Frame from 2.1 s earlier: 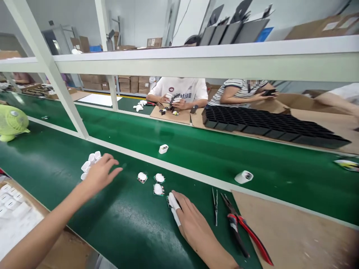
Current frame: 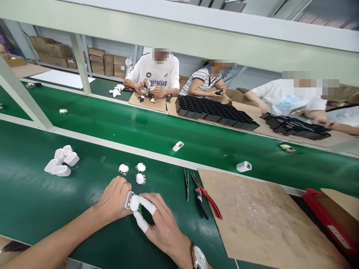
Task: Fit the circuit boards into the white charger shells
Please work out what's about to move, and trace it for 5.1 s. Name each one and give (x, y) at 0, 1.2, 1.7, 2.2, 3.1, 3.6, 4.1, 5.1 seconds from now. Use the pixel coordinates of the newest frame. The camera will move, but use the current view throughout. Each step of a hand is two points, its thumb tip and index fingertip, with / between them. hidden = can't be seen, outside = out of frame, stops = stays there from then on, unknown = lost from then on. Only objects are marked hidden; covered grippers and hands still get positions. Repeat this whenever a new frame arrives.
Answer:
white charger shell: (130, 200) hidden (135, 198) (133, 196) (133, 197) (133, 195) (126, 205) (163, 137)
circuit board with white pad: (141, 167) (141, 167) (141, 167) (141, 167) (141, 167) (138, 166) (142, 172) (152, 184)

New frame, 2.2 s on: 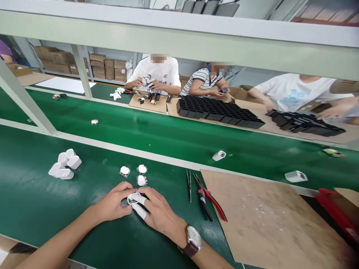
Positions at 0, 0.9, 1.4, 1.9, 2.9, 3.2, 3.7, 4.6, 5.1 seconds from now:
white charger shell: (134, 198) (133, 200) (134, 197) (127, 206) (161, 139) stops
circuit board with white pad: (142, 169) (142, 169) (139, 169) (143, 174) (153, 186) (153, 186) (153, 186) (153, 186) (150, 186)
circuit board with white pad: (95, 122) (95, 122) (95, 122) (95, 122) (95, 122) hidden hidden (159, 171) (151, 173)
circuit board with white pad: (30, 120) (30, 120) (30, 120) (30, 120) (30, 120) (30, 120) (30, 120) (104, 157) (127, 169)
left hand: (129, 205)/(138, 200) (135, 212)/(137, 191) (133, 202)/(136, 204) (126, 200)/(125, 195) (111, 151)/(112, 142) (81, 174)/(78, 161) (68, 156)/(68, 152) (129, 162)/(125, 165) (128, 174)/(123, 172)
right hand: (136, 205)/(131, 198) (144, 194)/(144, 192) (142, 183)/(139, 167) (137, 182)/(130, 168) (153, 161)/(150, 149) unknown

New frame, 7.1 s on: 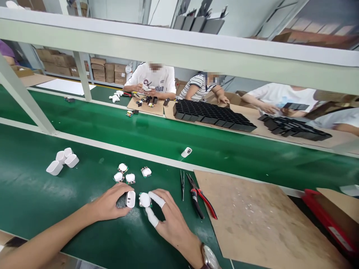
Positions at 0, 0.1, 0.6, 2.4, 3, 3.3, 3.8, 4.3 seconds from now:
white charger shell: (131, 199) (128, 198) (128, 202) hidden (133, 199) (136, 191) (119, 133) (125, 136)
circuit board with white pad: (144, 200) (140, 201) (135, 203) hidden (134, 200) hidden hidden hidden
right hand: (150, 205)/(147, 193) (148, 207)/(144, 195) (143, 209)/(139, 198) (146, 198)/(146, 191) (161, 200)/(156, 196) (158, 200)/(160, 204) (154, 168)/(153, 173) (150, 175)/(150, 177)

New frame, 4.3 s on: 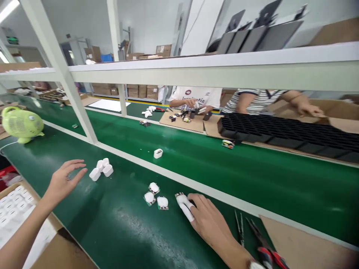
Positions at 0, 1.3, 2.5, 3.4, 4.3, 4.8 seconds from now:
white charger shell: (95, 174) (157, 228) (158, 230) stops
circuit board with white pad: (181, 199) (169, 232) (161, 232) stops
metal tweezers: (240, 227) (240, 227) (240, 227) (240, 227) (175, 235) (168, 227)
left hand: (88, 171)/(88, 167) (155, 235)/(163, 213) (153, 241)/(162, 211) (157, 233)/(160, 232) (156, 234)/(160, 217) (156, 235)/(160, 216)
right hand: (188, 206)/(188, 209) (176, 244)/(167, 226) (161, 242)/(154, 228) (205, 233)/(201, 217) (196, 253)/(190, 259) (185, 241)/(179, 245)

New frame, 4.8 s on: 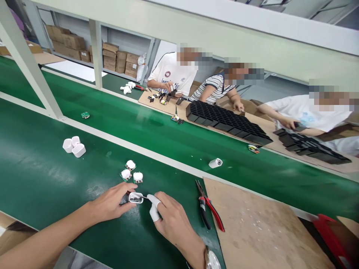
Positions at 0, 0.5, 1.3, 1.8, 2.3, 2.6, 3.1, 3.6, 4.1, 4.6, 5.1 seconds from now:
white charger shell: (136, 198) (136, 198) (146, 135) (260, 177) stops
white charger shell: (79, 151) (79, 151) (79, 151) (79, 151) (79, 151) (78, 151) (122, 186) (129, 195) (132, 200) stops
circuit board with white pad: (138, 177) (138, 177) (135, 177) (134, 177) (133, 178) (136, 179) (140, 182) (141, 196) (145, 202) (138, 203) (133, 200)
circuit board with white pad: (85, 115) (85, 115) (85, 115) (109, 125) (116, 164) (118, 161) stops
metal tweezers: (146, 197) (164, 187) (176, 193) stops
left hand: (132, 203)/(136, 188) (134, 208)/(137, 193) (138, 142)/(140, 141) (113, 129)/(115, 123) (116, 159)/(121, 159) (92, 154)/(89, 147) (127, 196)/(120, 196) (133, 211)/(136, 184) (133, 217)/(139, 196) (137, 211)/(141, 194) (135, 209)/(140, 195)
right hand: (157, 204)/(152, 208) (175, 196)/(167, 189) (152, 191)/(134, 180) unknown

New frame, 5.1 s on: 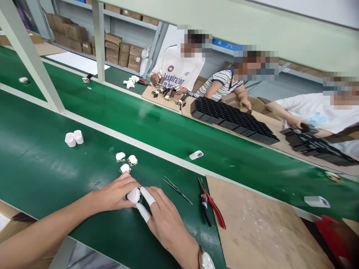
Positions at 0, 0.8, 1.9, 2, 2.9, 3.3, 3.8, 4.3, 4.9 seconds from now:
white charger shell: (134, 196) (137, 191) (136, 129) stops
white charger shell: (70, 140) (70, 140) (86, 144) (91, 143) (136, 189) stops
circuit board with white pad: (132, 160) (132, 160) (141, 172) (143, 173) (145, 192) (142, 191) (141, 191) (141, 191) (137, 190)
left hand: (138, 204)/(143, 191) (133, 198)/(135, 201) (91, 146)/(92, 138) (99, 147)/(101, 137) (134, 196)/(143, 175) (131, 195)/(145, 175) (133, 195)/(145, 175) (134, 196)/(144, 176) (133, 195)/(141, 176)
right hand: (147, 206)/(138, 200) (152, 196)/(148, 184) (149, 182)/(142, 174) (148, 183)/(146, 181) (153, 200)/(149, 188) (153, 203)/(144, 189) (153, 203)/(144, 196) (155, 205)/(149, 207) (147, 201)/(143, 202)

